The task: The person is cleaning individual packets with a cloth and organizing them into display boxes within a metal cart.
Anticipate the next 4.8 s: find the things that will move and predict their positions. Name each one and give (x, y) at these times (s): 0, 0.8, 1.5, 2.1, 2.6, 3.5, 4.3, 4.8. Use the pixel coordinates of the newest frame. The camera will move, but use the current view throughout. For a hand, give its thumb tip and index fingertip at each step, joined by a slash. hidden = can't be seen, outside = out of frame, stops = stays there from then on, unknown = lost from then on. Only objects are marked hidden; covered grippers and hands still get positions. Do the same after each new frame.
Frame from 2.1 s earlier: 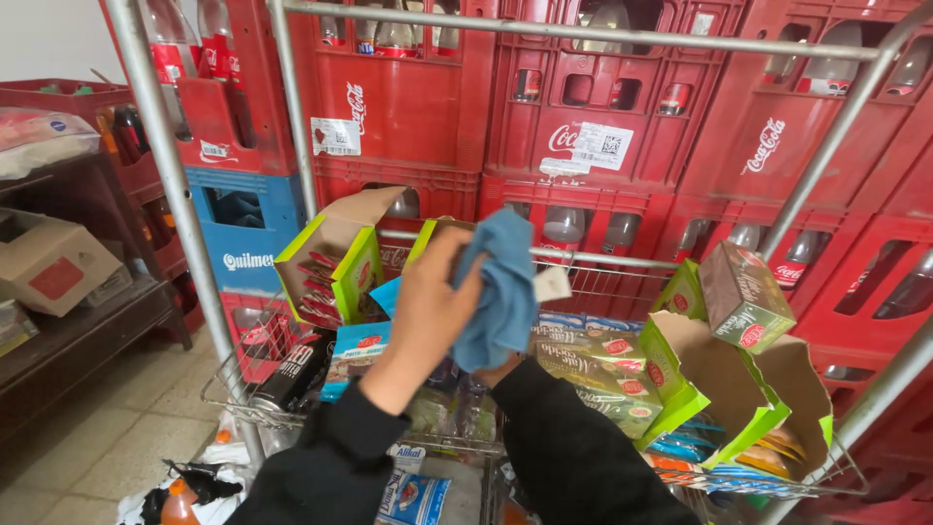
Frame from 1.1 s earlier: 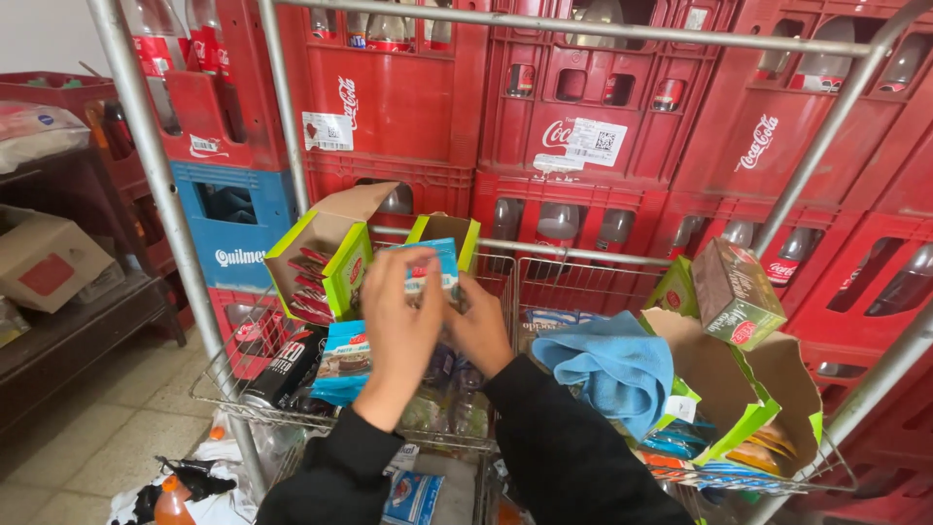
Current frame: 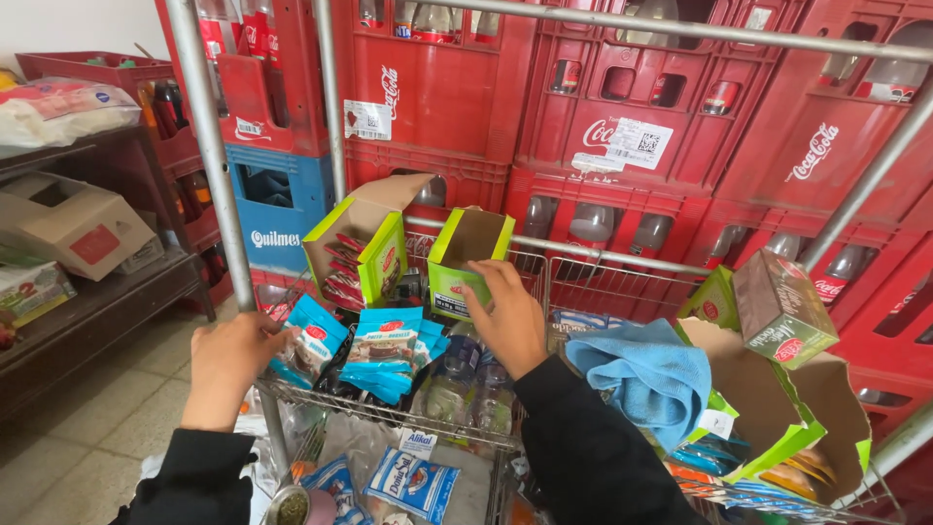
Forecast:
small green display box: (469, 262) (464, 265) (496, 275) (500, 290) (500, 290) (497, 291) (475, 254) (444, 261)
blue baking powder packet: hidden (465, 278) (488, 276) hidden hidden hidden (529, 261) (518, 263)
left hand: (290, 335)/(281, 336) (419, 276)/(405, 276) (463, 293)/(459, 272) (494, 328)/(487, 303) (492, 328)/(485, 300) (486, 315)/(478, 290) (453, 243)/(438, 252) (421, 243)/(404, 244)
right hand: (464, 291)/(471, 269) (479, 281)/(483, 288) (488, 293)/(483, 281) (491, 304)/(500, 285) (489, 293)/(499, 284) (498, 288)/(498, 284) (575, 241)/(576, 248) (563, 243)/(563, 249)

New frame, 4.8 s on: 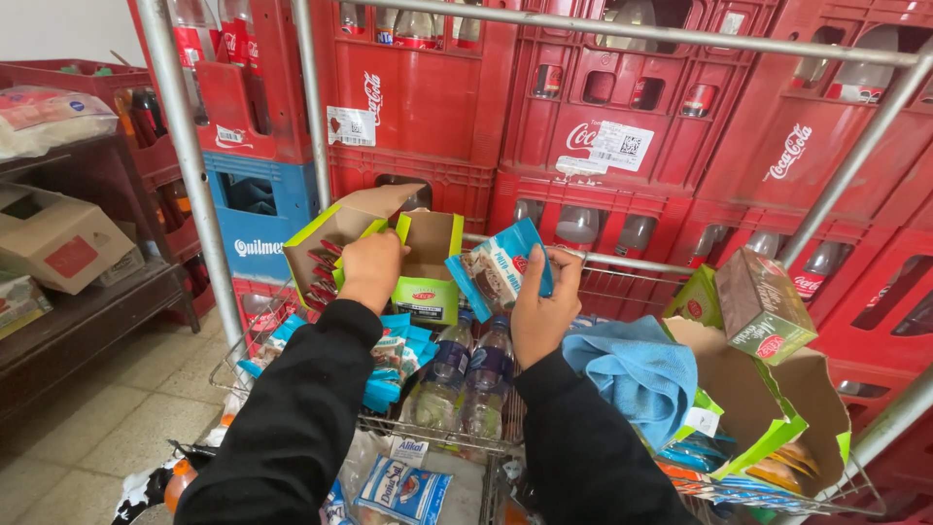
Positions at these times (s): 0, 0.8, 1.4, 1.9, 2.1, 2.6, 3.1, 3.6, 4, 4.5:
blue cleaning cloth: (636, 372) (636, 372) (636, 372) (636, 372) (636, 372) (618, 380) (621, 392) (615, 391) (689, 343) (470, 378)
blue baking powder packet: (500, 270) (468, 318) (458, 355) (459, 357) (457, 361) (458, 362) (458, 361) (461, 360) (459, 361) (456, 335)
left hand: (404, 250)/(387, 251) (460, 287)/(447, 286) (446, 334)/(450, 314) (446, 338)/(440, 315) (445, 334)/(440, 326) (446, 339)/(443, 328) (447, 337)/(444, 328) (447, 339)/(446, 321) (445, 334)/(442, 367) (423, 328)/(449, 330)
right hand: (544, 249)/(544, 254) (462, 272)/(469, 274) (456, 284)/(463, 285) (555, 353)/(562, 359) (659, 330)/(697, 323) (673, 386)/(665, 383) (637, 411)/(687, 388) (665, 395)/(684, 394) (687, 330)/(745, 345) (450, 420)/(440, 395)

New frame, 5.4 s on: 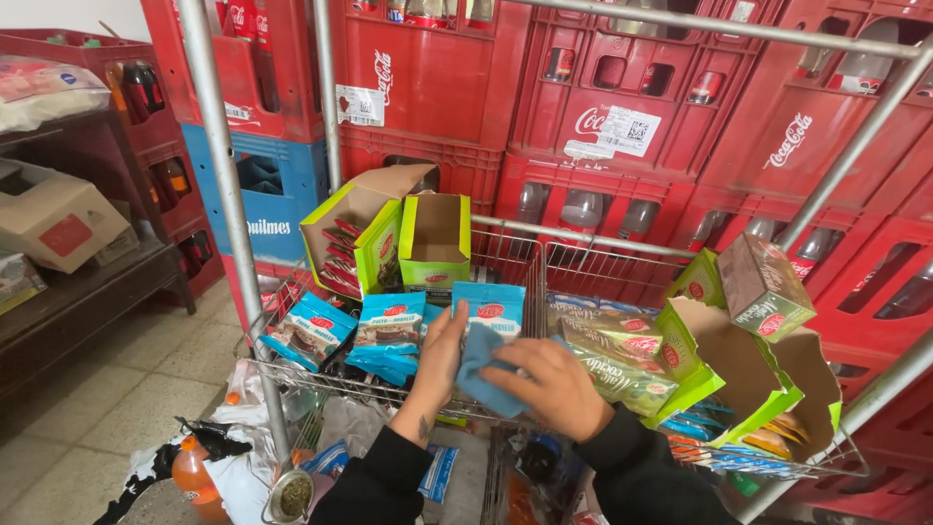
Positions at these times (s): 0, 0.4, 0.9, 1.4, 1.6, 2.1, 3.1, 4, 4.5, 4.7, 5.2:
blue cleaning cloth: (491, 372) (510, 335) (487, 376) (530, 326) (554, 325) (506, 365) (492, 378) (493, 367) (506, 347) (490, 370) (531, 327)
blue baking powder packet: (487, 324) (492, 354) (495, 331) (501, 352) (495, 341) (476, 324) (483, 325) (484, 320) (476, 318) (489, 321) (503, 343)
left hand: (461, 302)/(458, 303) (475, 308)/(510, 311) (461, 302)/(466, 302) (495, 314)/(499, 314) (473, 303)/(471, 306) (443, 303)/(443, 297) (455, 305)/(456, 297) (453, 300)/(454, 295) (444, 301)/(444, 293) (458, 304)/(461, 297) (487, 315)/(486, 308)
right hand: (488, 392)/(485, 367) (507, 348)/(505, 321) (487, 381)/(474, 370) (521, 322)/(527, 303) (549, 313)/(559, 299) (504, 378)/(502, 354) (499, 390)/(486, 373) (501, 388)/(483, 362) (503, 372)/(502, 338) (489, 391)/(480, 364) (522, 338)/(527, 307)

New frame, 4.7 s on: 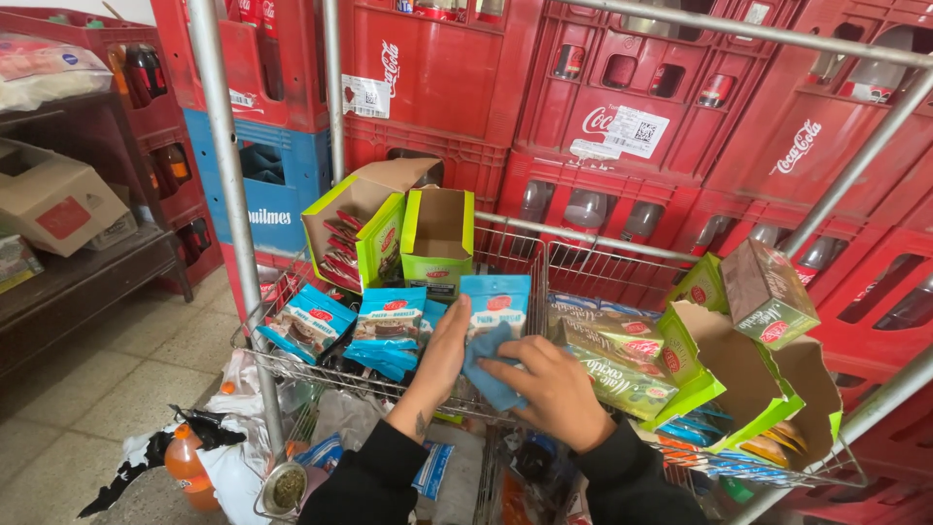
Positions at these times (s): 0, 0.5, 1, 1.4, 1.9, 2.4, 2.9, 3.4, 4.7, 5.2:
blue cleaning cloth: (494, 369) (538, 327) (513, 351) (516, 359) (555, 344) (559, 355) (553, 373) (564, 361) (507, 360) (551, 336)
blue baking powder packet: (493, 319) (507, 341) (481, 316) (520, 333) (500, 338) (499, 339) (500, 367) (521, 352) (500, 317) (495, 331)
left hand: (463, 300)/(464, 294) (492, 312)/(490, 306) (448, 296)/(448, 290) (500, 316)/(516, 320) (473, 308)/(474, 302) (466, 301)/(466, 297) (511, 330)/(532, 339) (528, 348)/(541, 316) (470, 306)/(466, 296) (474, 307)/(464, 299)
right hand: (491, 390)/(483, 362) (527, 337)/(533, 306) (504, 373)/(508, 343) (504, 373)/(504, 346) (544, 330)/(555, 308) (541, 336)/(560, 300) (537, 357)/(534, 329) (554, 331)/(563, 321) (516, 370)/(498, 345) (553, 342)/(554, 311)

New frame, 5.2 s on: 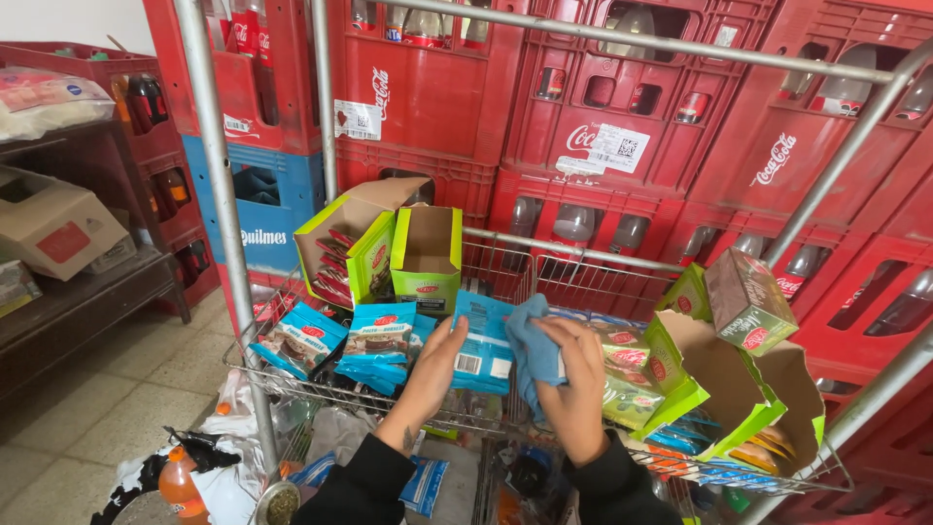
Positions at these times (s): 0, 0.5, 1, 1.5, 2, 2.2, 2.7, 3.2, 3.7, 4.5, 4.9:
blue cleaning cloth: (535, 347) (497, 368) (474, 405) (491, 378) (536, 349) (539, 350) (538, 353) (495, 389) (504, 356) (511, 348) (485, 387)
blue baking powder packet: (483, 344) (497, 339) (487, 337) (496, 342) (490, 360) (489, 352) (489, 354) (460, 329) (487, 342) (490, 357) (488, 336)
left hand: (461, 321)/(453, 314) (473, 329)/(472, 319) (456, 318)/(459, 311) (475, 325)/(497, 354) (483, 336)/(486, 323) (472, 331)/(471, 319) (473, 331)/(471, 320) (430, 313)/(424, 310) (468, 326)/(472, 316) (486, 335)/(503, 322) (457, 319)/(459, 314)
right hand: (537, 353)/(537, 323) (500, 382)/(495, 353) (490, 409)/(466, 392) (485, 391)/(483, 359) (529, 341)/(531, 323) (533, 340)/(539, 322) (528, 345)/(540, 319) (493, 404)/(484, 379) (501, 379)/(499, 343) (503, 370)/(504, 330) (504, 401)/(473, 382)

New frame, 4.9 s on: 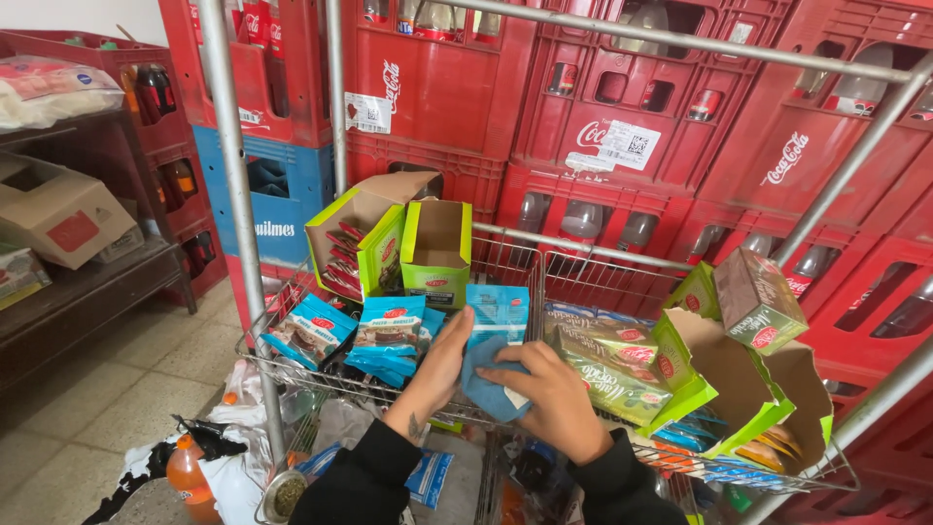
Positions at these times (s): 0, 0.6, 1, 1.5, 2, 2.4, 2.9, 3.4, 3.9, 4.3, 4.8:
blue cleaning cloth: (494, 379) (506, 369) (509, 367) (539, 348) (507, 370) (541, 343) (536, 364) (532, 363) (549, 396) (555, 385) (556, 394)
blue baking powder packet: (497, 328) (481, 317) (518, 334) (499, 337) (512, 333) (506, 351) (476, 315) (519, 336) (526, 347) (520, 334) (529, 334)
left hand: (467, 311)/(468, 306) (449, 303)/(445, 299) (491, 323)/(505, 318) (483, 323)/(479, 308) (491, 328)/(492, 314) (504, 339)/(499, 317) (448, 305)/(443, 299) (474, 323)/(521, 304) (496, 325)/(503, 303) (504, 328)/(488, 343) (500, 329)/(506, 337)
right hand: (512, 393)/(482, 374) (505, 387)/(500, 359) (523, 367)/(499, 350) (527, 356)/(536, 333) (511, 385)/(496, 357) (545, 351)/(542, 320) (536, 364)/(525, 328) (493, 378)/(535, 320) (532, 352)/(545, 378) (538, 350)/(559, 377) (537, 350)/(566, 378)

